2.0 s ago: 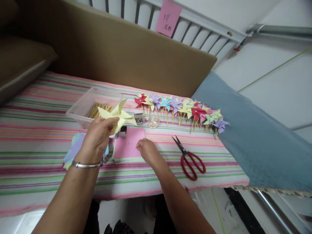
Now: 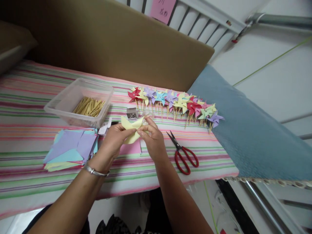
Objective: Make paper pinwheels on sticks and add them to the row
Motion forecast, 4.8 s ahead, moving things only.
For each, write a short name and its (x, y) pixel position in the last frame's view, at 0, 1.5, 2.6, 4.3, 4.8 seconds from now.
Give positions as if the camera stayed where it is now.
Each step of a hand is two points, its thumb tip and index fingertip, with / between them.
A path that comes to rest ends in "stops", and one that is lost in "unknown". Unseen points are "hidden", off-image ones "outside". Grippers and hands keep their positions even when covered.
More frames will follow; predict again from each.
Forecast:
yellow paper pinwheel: (133, 129) (137, 131) (136, 130) (84, 118) hidden
left hand: (138, 130)/(137, 127) (143, 133)/(140, 129) (141, 131)/(139, 128) (72, 122)/(86, 113) unknown

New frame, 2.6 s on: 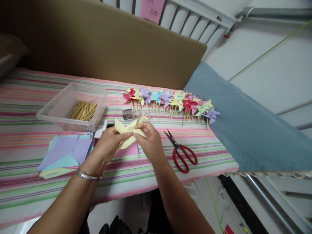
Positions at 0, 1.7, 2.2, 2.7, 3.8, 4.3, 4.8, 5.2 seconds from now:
yellow paper pinwheel: (130, 132) (60, 124) hidden (52, 129) (138, 140) (134, 137) stops
wooden stick: hidden hidden hidden (56, 93) (142, 128) hidden hidden hidden
left hand: (134, 133)/(133, 130) (48, 129)/(65, 119) unknown

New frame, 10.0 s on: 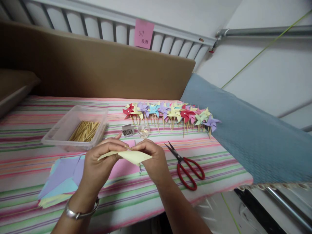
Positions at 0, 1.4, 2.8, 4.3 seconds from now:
yellow paper pinwheel: (129, 156) (126, 157) (114, 140) (120, 127)
wooden stick: hidden hidden (131, 154) (132, 146)
left hand: (124, 152)/(126, 152) (122, 152)/(122, 153) (111, 138)/(110, 133) (123, 144)/(123, 138)
right hand: (132, 153)/(131, 151) (131, 153)/(127, 148) (132, 154)/(131, 157) (134, 149)/(134, 152)

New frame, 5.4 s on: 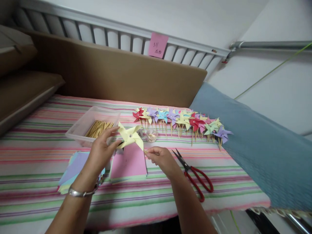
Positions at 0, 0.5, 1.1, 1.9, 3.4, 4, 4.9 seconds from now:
yellow paper pinwheel: (131, 136) (130, 135) (133, 139) (133, 134) (120, 137) (117, 136) (122, 134)
wooden stick: (142, 150) (140, 148) (145, 148) (144, 139) (132, 149) (129, 152) (132, 149)
left hand: (122, 139)/(120, 129) (128, 140)/(127, 143) (121, 138)/(118, 128) (127, 136)/(129, 140) (117, 138)/(118, 128) (115, 137)/(114, 131) (118, 136)/(119, 129)
right hand: (146, 153)/(146, 157) (145, 154)/(145, 157) (151, 152)/(150, 155) (150, 145)/(149, 146) (133, 155)/(135, 155) (130, 158)/(132, 158) (134, 154)/(136, 154)

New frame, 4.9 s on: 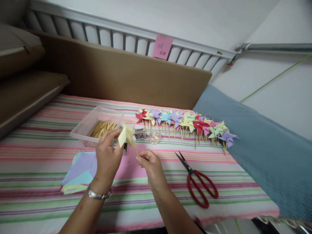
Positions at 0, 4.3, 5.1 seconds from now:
yellow paper pinwheel: (126, 135) (218, 130) (218, 130)
wooden stick: (136, 151) (222, 145) (222, 145)
left hand: (123, 137)/(123, 130) (159, 197)/(163, 190) (161, 188)/(164, 194)
right hand: (138, 156)/(140, 156) (224, 161)/(224, 159) (144, 154)/(142, 153)

